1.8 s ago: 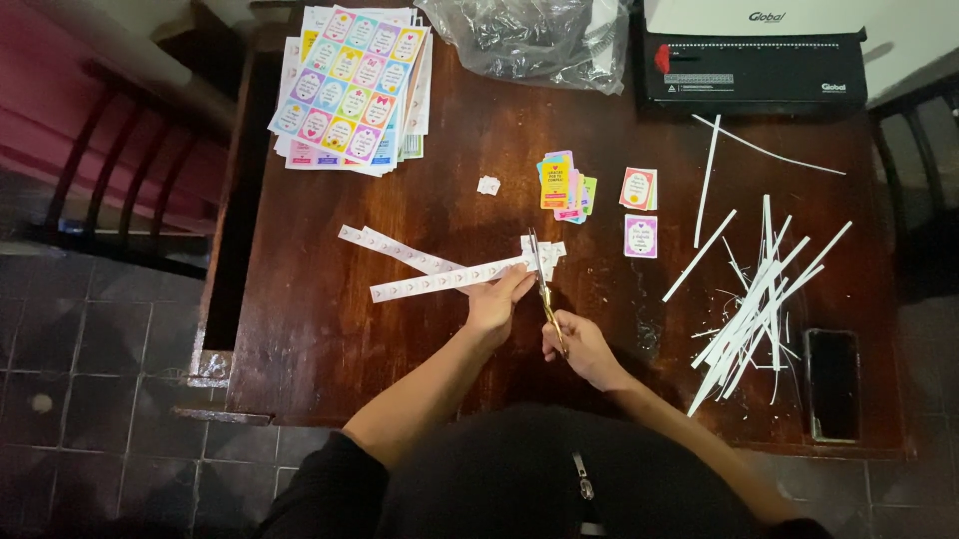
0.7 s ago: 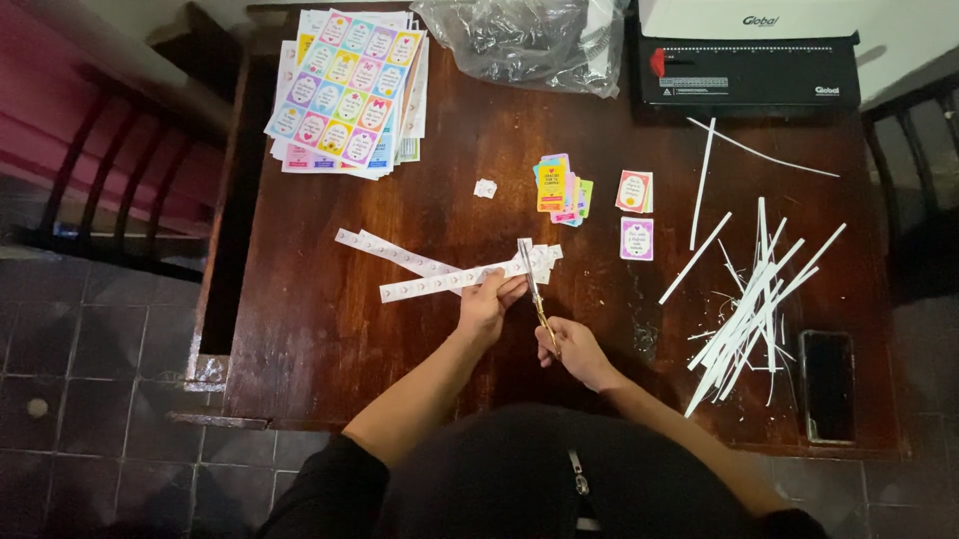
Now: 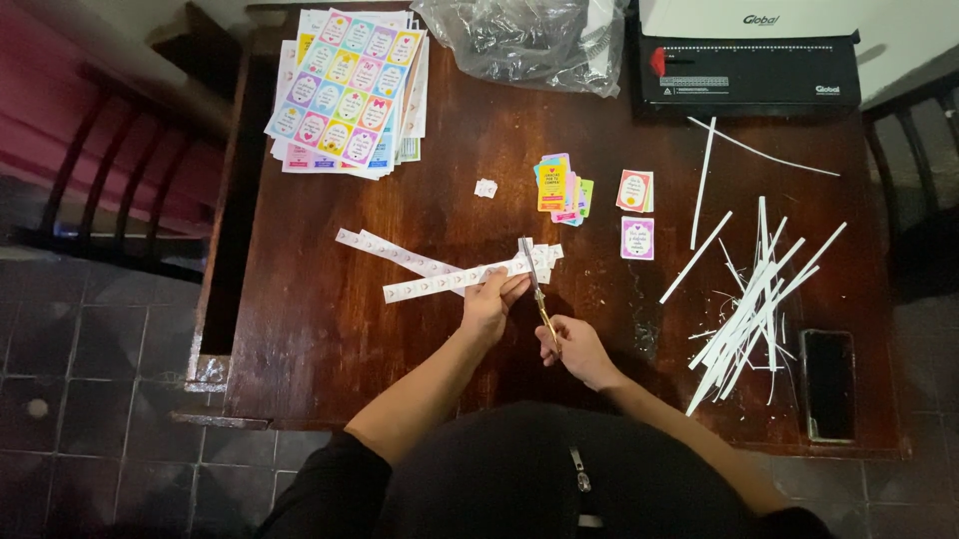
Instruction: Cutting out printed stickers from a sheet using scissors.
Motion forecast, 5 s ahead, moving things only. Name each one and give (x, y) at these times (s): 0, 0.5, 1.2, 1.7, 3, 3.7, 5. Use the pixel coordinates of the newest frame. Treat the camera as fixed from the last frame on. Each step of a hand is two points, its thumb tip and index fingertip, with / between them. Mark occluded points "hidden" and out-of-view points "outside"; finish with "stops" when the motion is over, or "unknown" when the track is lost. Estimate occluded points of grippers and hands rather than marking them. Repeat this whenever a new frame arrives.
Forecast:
white sticker strip: (456, 280) (457, 282) (463, 282) (462, 283) (471, 279) stops
left hand: (502, 267)/(511, 264) (505, 266)/(513, 264) (516, 268)/(520, 269) (515, 268)/(520, 266) (506, 268)/(508, 267) (511, 268)/(515, 268) (523, 269)/(530, 277)

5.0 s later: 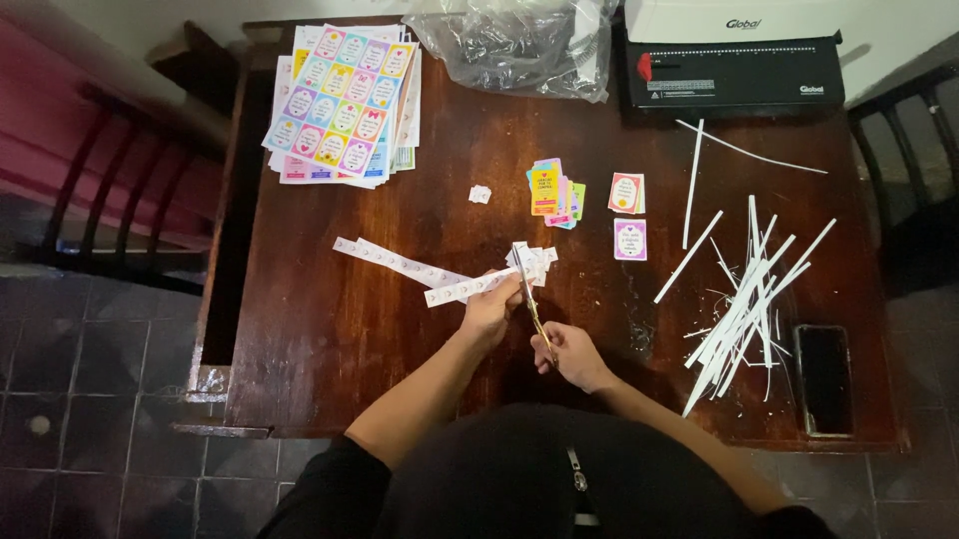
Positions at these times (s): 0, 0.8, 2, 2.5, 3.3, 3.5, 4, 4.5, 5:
white sticker strip: (474, 286) (484, 278) (488, 279) (490, 279) (495, 273) stops
left hand: (519, 274)/(526, 282) (493, 277)/(499, 275) (508, 277)/(519, 277) (515, 274)/(527, 276) (486, 273)/(485, 274) (491, 273)/(489, 278) (496, 275)/(494, 280) (502, 273)/(501, 276) (508, 273)/(509, 275)

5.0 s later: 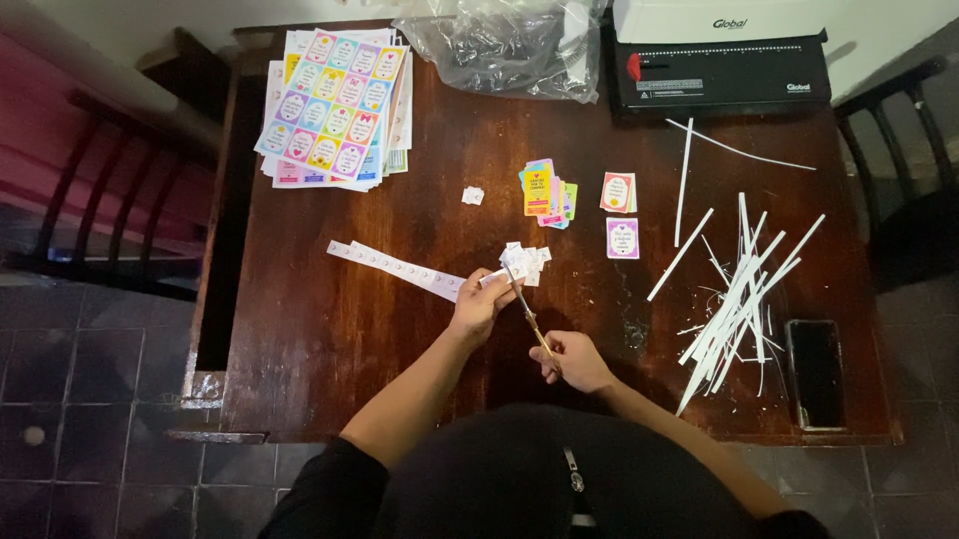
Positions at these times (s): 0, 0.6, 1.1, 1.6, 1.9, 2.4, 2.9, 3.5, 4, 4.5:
gold-handled scissors: (530, 316) (531, 315) (542, 310) (533, 317) (534, 317) (538, 316) (548, 315) (543, 319) (535, 296) (531, 296)
white sticker strip: (494, 279) (495, 277) (506, 274) (503, 275) (504, 275) (508, 272) (511, 264) hidden hidden hidden
left hand: (502, 275)/(503, 276) (503, 272)/(503, 274) (497, 273)/(495, 278) (498, 272)/(497, 276) (498, 272)/(496, 276) (504, 271)/(502, 275) (511, 262)/(512, 265) (446, 288)/(448, 262) (446, 290)/(449, 276) (446, 287)/(447, 276)

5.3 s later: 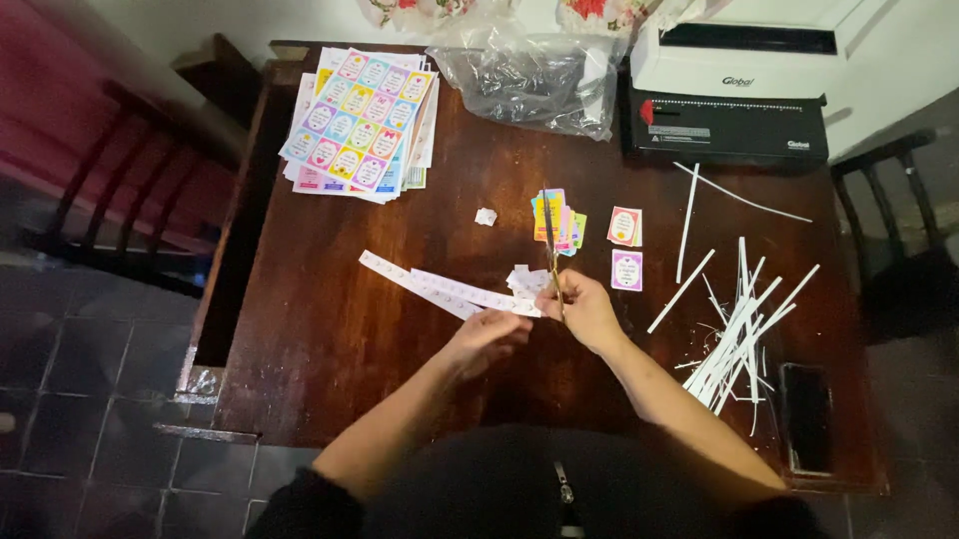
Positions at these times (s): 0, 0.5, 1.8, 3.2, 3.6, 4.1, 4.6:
gold-handled scissors: (553, 262) (552, 295) (533, 315) (532, 324) stops
left hand: (516, 319)/(521, 320) (490, 280)/(492, 277) (507, 283)/(511, 282) (496, 290)/(497, 291) (498, 290)/(500, 291) (503, 287)/(509, 284) (507, 287)/(510, 286)
right hand: (537, 301)/(548, 298) (548, 323)/(551, 334) (532, 350)/(539, 362) (531, 353)/(539, 370) stops

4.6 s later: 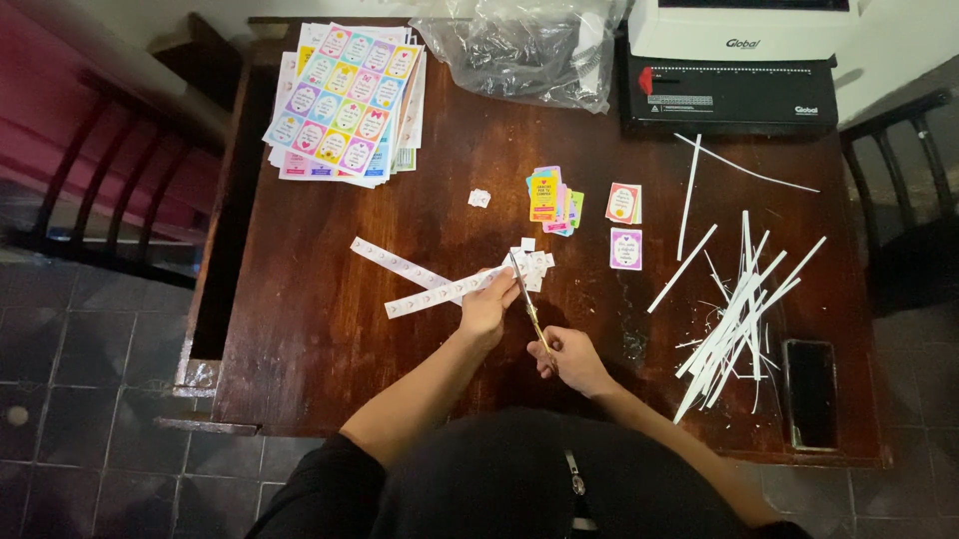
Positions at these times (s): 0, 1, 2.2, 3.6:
white sticker strip: (451, 292) (459, 283) (465, 285) (470, 281)

